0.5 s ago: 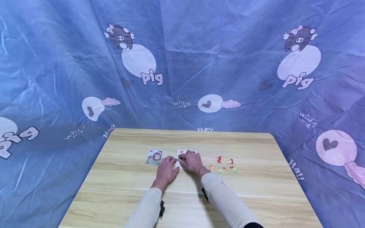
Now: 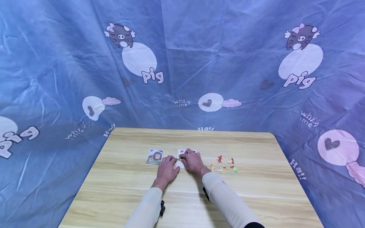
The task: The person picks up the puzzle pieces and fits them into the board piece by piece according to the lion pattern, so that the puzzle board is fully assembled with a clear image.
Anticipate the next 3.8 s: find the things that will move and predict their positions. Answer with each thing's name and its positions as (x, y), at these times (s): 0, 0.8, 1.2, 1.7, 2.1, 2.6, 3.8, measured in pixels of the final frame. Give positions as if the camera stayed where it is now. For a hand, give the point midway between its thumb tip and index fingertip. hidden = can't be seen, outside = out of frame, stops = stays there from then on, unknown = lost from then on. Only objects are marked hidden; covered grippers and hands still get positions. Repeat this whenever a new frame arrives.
right hand: (183, 159) (196, 155) (203, 156) (210, 157) (214, 157) (219, 159) (226, 161)

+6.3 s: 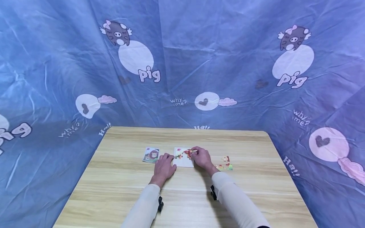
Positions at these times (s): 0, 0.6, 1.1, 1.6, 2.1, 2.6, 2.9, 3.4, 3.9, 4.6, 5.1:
red lion mane puzzle piece: (190, 153) (185, 154) stops
right hand: (195, 153) (189, 156) (186, 156) (186, 156) (187, 158) (190, 156) (196, 154) (207, 153) (213, 155) (219, 158) (225, 159)

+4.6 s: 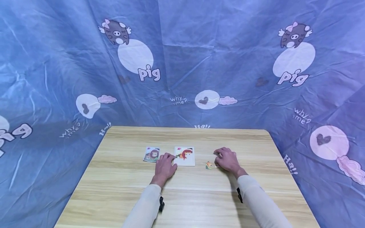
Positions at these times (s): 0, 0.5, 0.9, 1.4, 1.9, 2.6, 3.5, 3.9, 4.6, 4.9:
lion face puzzle piece: (227, 157) (227, 157) (227, 157) (228, 157) (226, 157) (220, 154) (203, 155) (193, 154) (190, 154) (189, 155)
right hand: (219, 156) (225, 158) (230, 157) (232, 158) (233, 159) (225, 155) (207, 155) (197, 154) (194, 155) (192, 155)

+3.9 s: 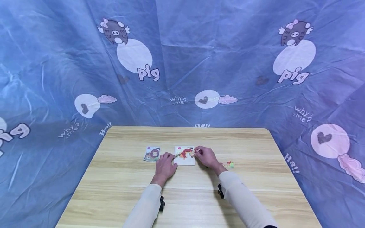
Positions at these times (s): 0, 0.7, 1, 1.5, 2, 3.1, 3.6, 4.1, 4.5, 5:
right hand: (198, 154) (194, 154) (193, 154) (193, 156) (198, 154) (210, 164) (212, 166) (213, 169) (211, 165) (210, 164)

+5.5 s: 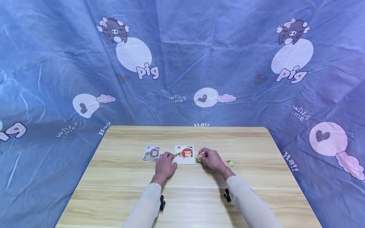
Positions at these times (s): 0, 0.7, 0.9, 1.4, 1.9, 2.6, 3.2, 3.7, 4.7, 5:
orange lion cub puzzle piece: (200, 158) (182, 156) (180, 157) (178, 157) (176, 157) (177, 158) (176, 157) (176, 155) (176, 157) (177, 158)
right hand: (203, 157) (186, 156) (184, 156) (182, 157) (182, 157) (181, 159) (181, 160) (180, 158) (181, 156) (181, 160)

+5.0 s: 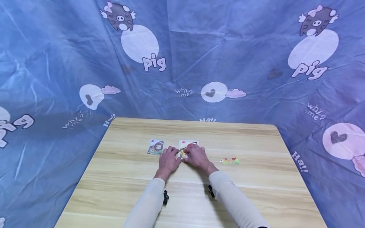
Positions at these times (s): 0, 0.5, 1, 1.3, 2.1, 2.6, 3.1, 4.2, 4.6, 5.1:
yellow-green lion body puzzle piece: (224, 161) (224, 161) (224, 161) (224, 161) (224, 161) (224, 161) (224, 161) (217, 158) (207, 155) (199, 153)
right hand: (186, 156) (185, 156) (185, 155) (186, 154) (201, 153) (215, 156) (225, 162) (221, 159) (213, 154) (204, 153)

